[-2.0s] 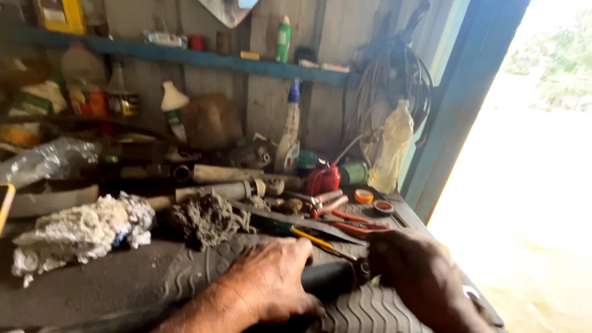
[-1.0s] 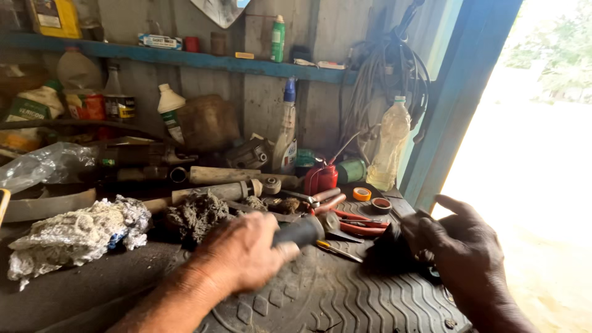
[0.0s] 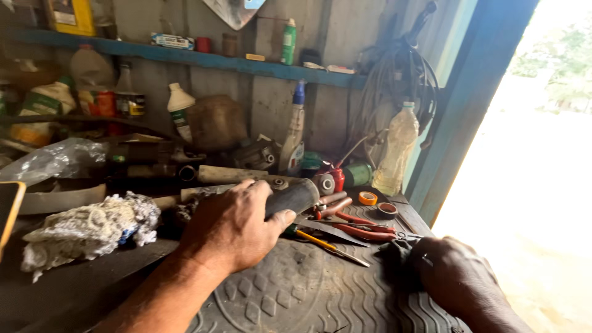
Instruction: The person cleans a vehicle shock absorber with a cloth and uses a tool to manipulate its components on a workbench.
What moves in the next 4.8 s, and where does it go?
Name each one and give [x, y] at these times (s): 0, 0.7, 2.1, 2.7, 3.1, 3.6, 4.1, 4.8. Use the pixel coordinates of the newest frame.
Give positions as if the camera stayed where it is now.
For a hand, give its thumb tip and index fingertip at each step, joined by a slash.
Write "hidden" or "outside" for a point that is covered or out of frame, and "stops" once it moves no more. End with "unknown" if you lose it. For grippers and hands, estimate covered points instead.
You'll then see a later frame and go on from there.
black shock absorber: [282, 201] [281, 201] [310, 270] [319, 279] [321, 269] [313, 267] [311, 276] [305, 271]
dark blue-green cloth: [400, 259] [427, 252] [412, 257] stops
small reddish-brown sandpaper piece: hidden [304, 324] hidden [402, 230] [414, 232] [371, 239] [372, 236] [321, 264]
left hand: [289, 214]/[263, 208] [288, 215]/[262, 204] [317, 302]/[310, 268] [323, 316]/[303, 267] [318, 299]/[308, 257] [315, 300]/[303, 265] [316, 307]/[305, 276] [313, 293]/[306, 277]
right hand: [421, 257]/[416, 248] [425, 256]/[430, 261] [365, 269]/[354, 258] [412, 236]/[407, 227] [430, 233]/[422, 224] [369, 255]/[365, 242] [366, 244]/[367, 247] [328, 268]/[329, 262]

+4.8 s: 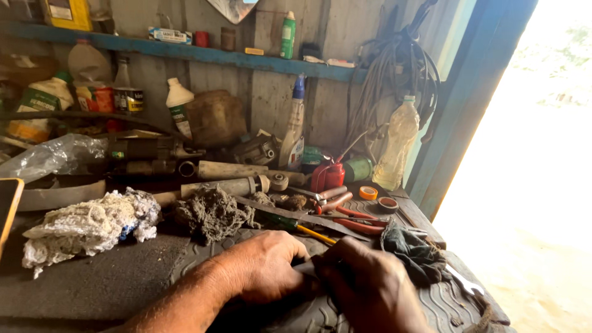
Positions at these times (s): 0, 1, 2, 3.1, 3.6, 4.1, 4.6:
black shock absorber: [305, 270] [305, 269] [309, 277] [311, 275] [319, 285] [326, 285] [318, 272]
small reddish-brown sandpaper piece: [321, 263] hidden hidden hidden [377, 227] [371, 237] [392, 238]
left hand: [313, 292]/[306, 276] [307, 302]/[305, 272] [310, 305]/[310, 277] [322, 290]/[304, 272] [327, 316]/[301, 290] [326, 321]/[304, 272] [319, 312]/[299, 262]
right hand: [328, 268]/[329, 261] [332, 255]/[334, 251] [353, 251]/[356, 252] [334, 261]/[338, 256] [378, 239]/[369, 233] [371, 243]/[368, 249] [391, 238]/[388, 248]

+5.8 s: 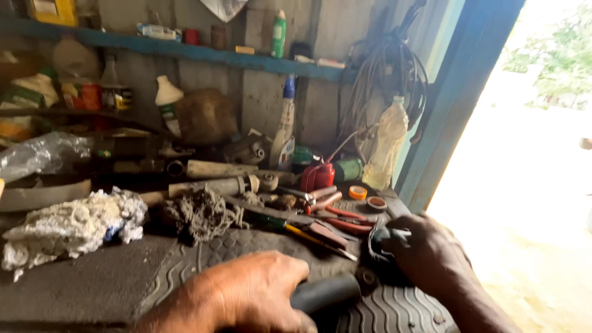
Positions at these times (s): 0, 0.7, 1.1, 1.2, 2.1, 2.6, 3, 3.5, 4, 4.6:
black shock absorber: [313, 296] [298, 300] [141, 332] [143, 327] [285, 305] [284, 209] [242, 218] [233, 169] [209, 201] [207, 179]
dark blue-green cloth: [387, 245] [408, 226] [313, 301] [316, 289] [382, 315] [407, 275] [336, 263] [309, 264] [309, 239] [386, 225]
left hand: [305, 330]/[290, 295] [275, 310]/[258, 309] outside/[250, 306] outside/[252, 305] outside/[280, 288] [299, 191]/[308, 211] [276, 197]/[285, 208] [271, 178]/[269, 181] [244, 175]/[245, 181] [237, 161]/[234, 167]
right hand: [383, 238]/[390, 225] [415, 209]/[413, 219] [360, 303]/[357, 283] [348, 324]/[350, 303] outside/[362, 268] [365, 295]/[392, 246] [353, 273]/[348, 225] [309, 297]/[295, 251] [318, 251]/[317, 219] [389, 207]/[362, 216]

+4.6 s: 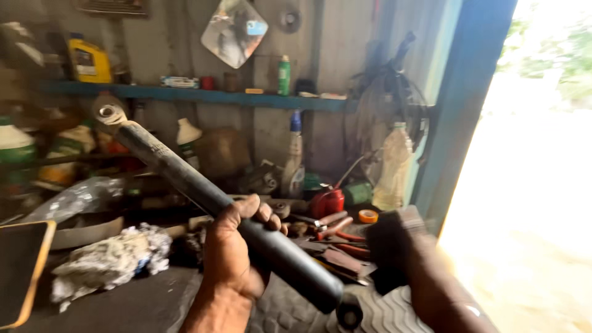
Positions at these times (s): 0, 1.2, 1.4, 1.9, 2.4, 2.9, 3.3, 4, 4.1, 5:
black shock absorber: [231, 215] [175, 179] [174, 183] [230, 179] [205, 201] [210, 178] [230, 204] [215, 221] [218, 222] [232, 216]
dark blue-green cloth: [388, 250] [379, 259] stops
grey stringy cotton rag: [194, 245] [283, 187] [295, 178] [342, 200] [299, 292] [268, 230] [312, 309] [236, 234] [272, 268] [310, 304]
left hand: [256, 198]/[253, 202] [217, 179]/[213, 183] [221, 184]/[215, 186] [271, 194]/[270, 189] [208, 170]/[210, 176] [223, 170]/[239, 192] [201, 167]/[224, 177] [173, 188]/[210, 193] [173, 189]/[206, 195] [197, 181]/[221, 187]
right hand: [395, 230]/[372, 239] [259, 224]/[254, 220] [331, 163]/[323, 162] [377, 162]/[353, 161] [300, 298]/[305, 273] [272, 252]/[271, 232] [327, 308]/[323, 297] [261, 267]/[260, 233] [286, 285]/[285, 256] [325, 291]/[325, 283]

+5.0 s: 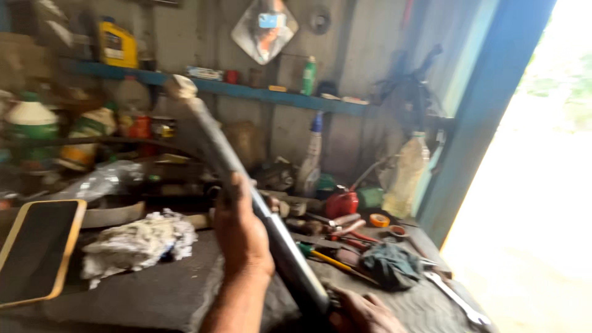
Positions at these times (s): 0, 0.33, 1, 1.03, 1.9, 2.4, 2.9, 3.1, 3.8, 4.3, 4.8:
black shock absorber: [262, 213] [262, 188] [266, 224] [265, 225] [276, 221] [300, 229] [307, 239] [308, 237] [283, 232] [326, 225] [330, 188]
grey stringy cotton rag: [335, 303] [287, 262] [342, 326] [347, 324] [357, 302] [394, 283] [377, 295] [386, 288] [353, 307] [344, 311] [327, 233]
left hand: [233, 177]/[251, 184] [247, 183]/[277, 183] [224, 184]/[256, 188] [224, 184]/[258, 187] [233, 184]/[268, 198] [275, 186]/[300, 206] [323, 218]/[317, 224] [322, 214]/[316, 221] [298, 210]/[288, 216] [314, 207]/[333, 226] [325, 222]/[357, 224]
right hand: [340, 294]/[339, 285] [291, 182]/[288, 181] [345, 326]/[340, 300] [346, 324]/[341, 297] [357, 325]/[351, 282] [393, 318]/[388, 278] [390, 317]/[380, 274] [390, 314]/[377, 274] [373, 324]/[364, 290] [389, 293]/[390, 262] [346, 242]/[349, 206]

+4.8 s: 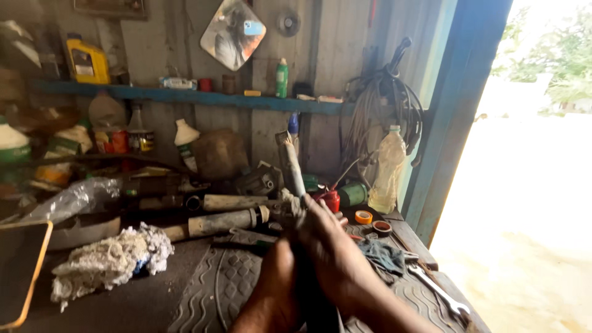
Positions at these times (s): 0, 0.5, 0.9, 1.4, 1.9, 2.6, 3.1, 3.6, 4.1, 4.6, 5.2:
black shock absorber: [299, 190] [317, 245] [391, 323] [358, 329] outside outside outside outside outside [262, 327] [288, 314]
grey stringy cotton rag: [298, 236] [389, 269] [452, 305] [468, 287] [477, 288] [346, 304] [307, 310] [357, 324] [402, 305] [272, 305] [375, 305]
left hand: [296, 225]/[330, 224] [313, 222]/[341, 245] [359, 287]/[348, 280] outside/[326, 311] outside/[232, 317] outside outside/[229, 329] outside/[222, 332] outside/[226, 320] outside/[219, 325] outside/[215, 314]
right hand: [316, 244]/[319, 207] [419, 274]/[410, 251] [485, 264]/[473, 251] [486, 265]/[495, 253] [516, 273]/[513, 257] [378, 315]/[358, 292] [323, 320]/[316, 305] [300, 327]/[295, 312] [402, 300]/[397, 297] outside/[273, 298] outside/[380, 293]

